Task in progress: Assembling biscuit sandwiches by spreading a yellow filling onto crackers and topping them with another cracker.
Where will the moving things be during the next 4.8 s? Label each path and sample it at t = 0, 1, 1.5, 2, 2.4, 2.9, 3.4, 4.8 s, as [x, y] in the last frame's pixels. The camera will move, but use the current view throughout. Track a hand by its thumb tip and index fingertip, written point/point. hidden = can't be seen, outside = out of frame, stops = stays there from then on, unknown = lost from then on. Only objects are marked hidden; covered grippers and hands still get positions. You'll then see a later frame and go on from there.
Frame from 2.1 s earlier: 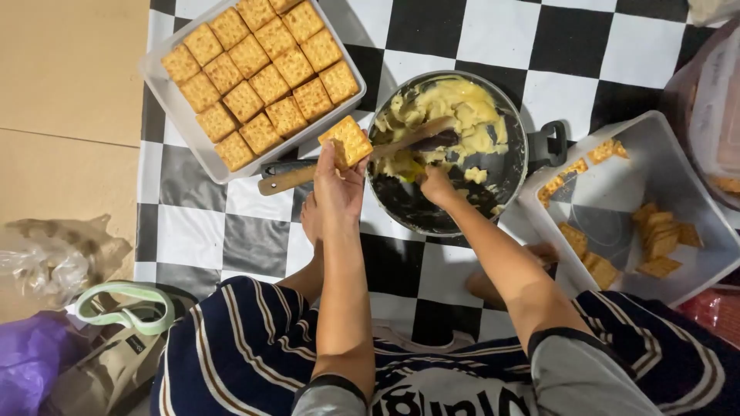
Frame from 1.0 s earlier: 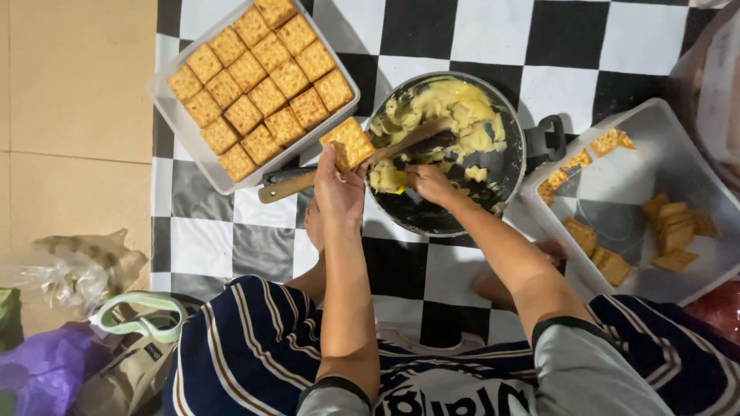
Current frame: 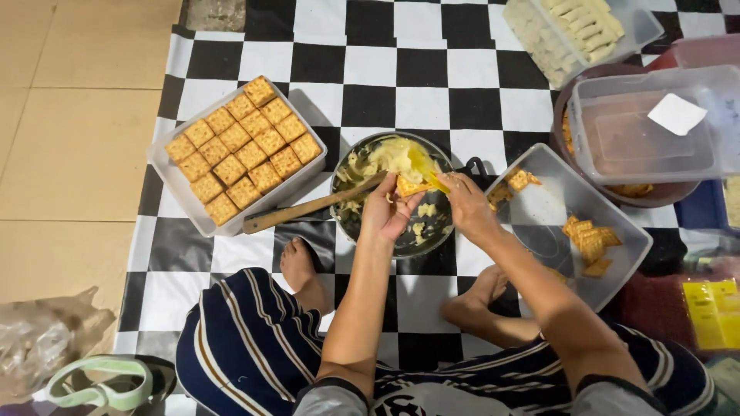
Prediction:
square golden cracker: [410, 185] [374, 180] [403, 179] [428, 187] [416, 183] [411, 182] [419, 172] [429, 187]
square golden cracker: hidden hidden hidden [527, 196] [483, 166] [438, 182] [430, 191] [438, 193]
yellow plastic spatula: [435, 178] [417, 216] [428, 230] stops
left hand: [392, 172]/[402, 173] [358, 171]/[361, 172] [358, 165]/[396, 161] [384, 167]/[421, 172] [371, 169]/[410, 167] [379, 168]/[414, 173] [434, 201]/[413, 166] [437, 207]/[423, 188]
right hand: [448, 190]/[438, 177] [424, 228]/[422, 214] [534, 257]/[536, 259] [536, 202]/[539, 203] [495, 172]/[502, 168] [448, 182]/[456, 158] [430, 207]/[444, 162] [442, 210]/[456, 189]

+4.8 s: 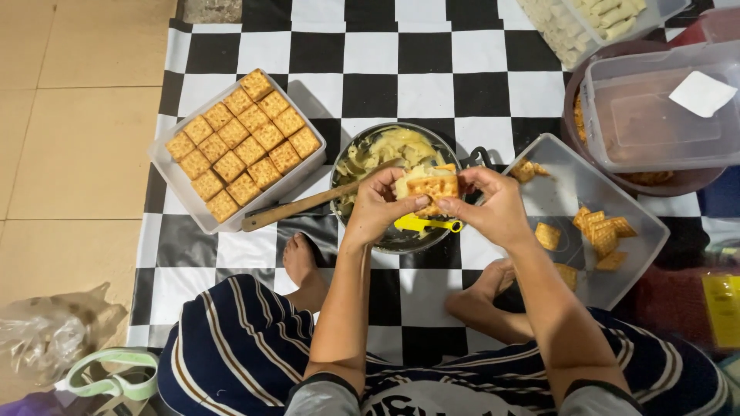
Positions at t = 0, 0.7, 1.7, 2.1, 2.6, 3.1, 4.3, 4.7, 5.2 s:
square golden cracker: [423, 183] [435, 183] [367, 174] [382, 173] [385, 184] [392, 178] [395, 179] [396, 182] [391, 174]
square golden cracker: [432, 188] [444, 187] [371, 178] [386, 178] [387, 189] [396, 183] [397, 184] [398, 186] [393, 180]
yellow plastic spatula: [424, 224] [424, 224] [412, 204] [433, 177] [417, 182] [433, 171] [429, 178] [430, 179] [443, 182]
left hand: [431, 203]/[418, 183] [443, 198]/[431, 178] [382, 180]/[364, 173] [390, 182]/[376, 172] [398, 189]/[386, 176] [401, 188]/[389, 175] [404, 185]/[394, 175] [405, 185]/[396, 180] [402, 187]/[389, 174]
right hand: [437, 206]/[452, 184] [445, 201]/[460, 187] [421, 226]/[426, 197] [434, 181]/[446, 193] [414, 187]/[434, 187] [432, 175]/[451, 175] [429, 179]/[444, 189] [430, 182]/[446, 187] [442, 184]/[456, 189]

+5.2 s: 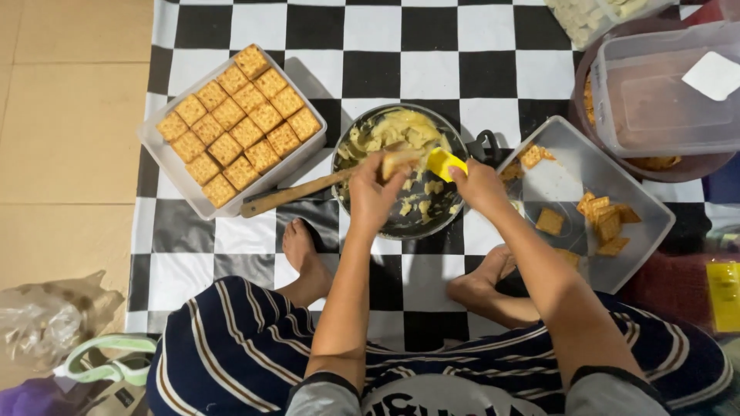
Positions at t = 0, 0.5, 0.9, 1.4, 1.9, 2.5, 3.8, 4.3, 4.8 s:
square golden cracker: [399, 159] [388, 157] [402, 163] [400, 175] [382, 159] [395, 170] [400, 173] [373, 164] [391, 157]
square golden cracker: [401, 166] [391, 163] [407, 168] [403, 180] [386, 164] [400, 174] [403, 177] [375, 167] [395, 162]
yellow plastic spatula: [451, 168] [463, 206] [486, 175] [434, 169] [453, 184] [467, 178] [436, 167] [450, 189] [464, 232]
left hand: [411, 173]/[397, 159] [409, 167]/[395, 158] [412, 171]/[398, 157] [415, 175]/[409, 168] [392, 170]/[380, 159] [410, 176]/[395, 160] [414, 178]/[403, 169] [382, 155]/[373, 160] [404, 166]/[392, 162]
right hand: [449, 170]/[463, 175] [465, 204]/[476, 213] [486, 177]/[503, 182] [434, 171]/[454, 171] [450, 189]/[461, 198] [467, 180]/[482, 187] [434, 168]/[456, 174] [450, 194]/[451, 206] [468, 231]/[477, 239]

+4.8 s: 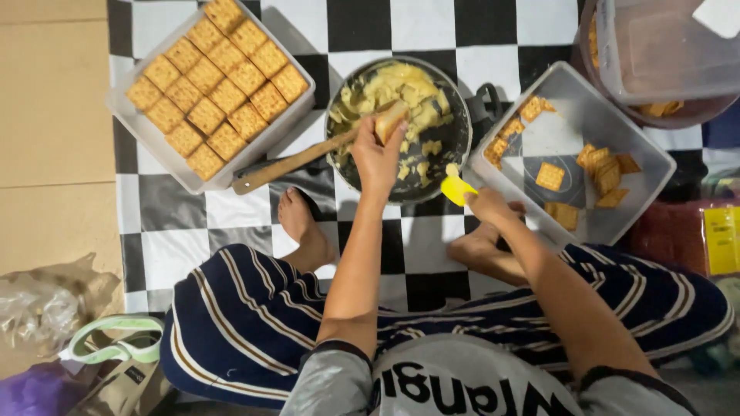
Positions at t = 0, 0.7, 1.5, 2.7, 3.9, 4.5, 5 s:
square golden cracker: [387, 118] [397, 136] [385, 128] [403, 131] [387, 120] [390, 130] [394, 132]
square golden cracker: [392, 124] [401, 141] [386, 132] [407, 136] [390, 125] [394, 135] [398, 137]
yellow plastic spatula: [462, 194] [431, 131] [449, 177] [447, 120] [433, 167] [436, 129] [437, 125]
left hand: [402, 127]/[388, 123] [411, 134]/[403, 128] [405, 133]/[376, 122] [413, 138]/[408, 123] [398, 129]/[380, 111] [403, 131]/[395, 122] [408, 136]/[399, 122]
right hand: [467, 193]/[476, 200] [432, 132]/[457, 134] [451, 177]/[459, 186] [446, 120]/[466, 131] [437, 171]/[437, 183] [433, 132]/[452, 137] [436, 124]/[454, 132]

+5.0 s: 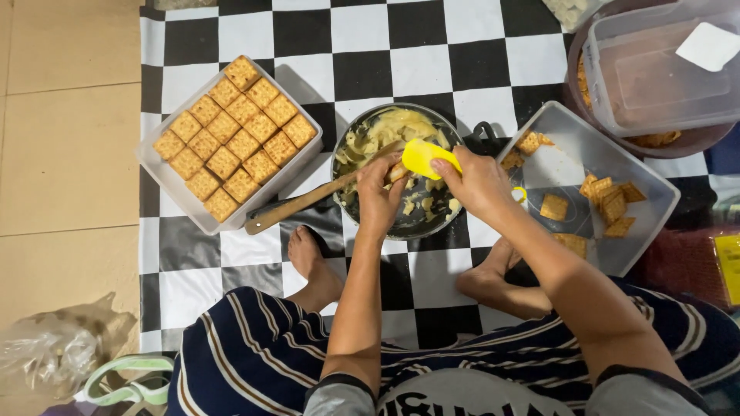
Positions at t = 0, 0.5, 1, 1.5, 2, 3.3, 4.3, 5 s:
square golden cracker: [397, 170] [372, 154] [382, 158] [384, 160] [396, 162] [427, 173] [405, 159] [408, 172]
square golden cracker: [400, 174] [375, 159] [382, 161] [385, 163] [397, 166] [431, 179] [408, 164] [411, 177]
yellow plastic spatula: [437, 162] [455, 180] [439, 234] [446, 238] [465, 238] [471, 165] [453, 223] [445, 168]
left hand: [410, 173]/[401, 160] [386, 160]/[369, 153] [387, 156]/[376, 158] [388, 162]/[371, 162] [404, 161]/[388, 159] [442, 176]/[430, 167] [420, 166]/[401, 156] [422, 170]/[414, 164]
right hand: [436, 161]/[454, 167] [471, 197]/[464, 207] [451, 250]/[441, 233] [465, 280]/[459, 248] [469, 244]/[481, 238] [473, 173]/[494, 171] [455, 221]/[466, 229] [446, 172]/[469, 171]

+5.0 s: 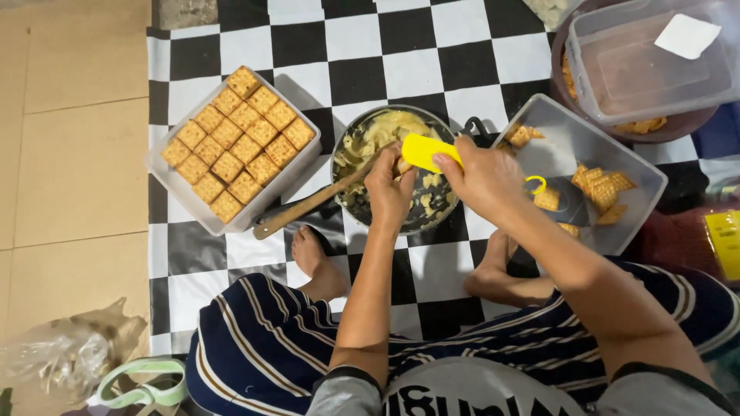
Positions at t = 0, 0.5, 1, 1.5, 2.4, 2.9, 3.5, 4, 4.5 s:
square golden cracker: [402, 163] [401, 153] [392, 159] [400, 161] [373, 145] [402, 146] [418, 147] [411, 147] [403, 161]
square golden cracker: [406, 168] [404, 159] [394, 163] [404, 165] [367, 147] [403, 153] [418, 156] [415, 153] [406, 166]
yellow plastic spatula: [437, 156] [453, 165] [470, 216] [443, 151] [456, 207] [479, 134] [459, 144] [463, 131] [436, 157]
left hand: [416, 160]/[408, 154] [412, 155]/[394, 148] [410, 166]/[374, 146] [415, 164]/[407, 147] [363, 144]/[369, 139] [410, 149]/[398, 137] [430, 158]/[418, 141] [421, 158]/[413, 140] [415, 159]/[414, 140]
right hand: [438, 159]/[460, 158] [454, 166]/[466, 172] [474, 218]/[489, 224] [440, 152]/[458, 163] [460, 206]/[462, 220] [453, 159]/[463, 136] [431, 162]/[446, 156] [438, 158]/[465, 136] [439, 163]/[456, 156]

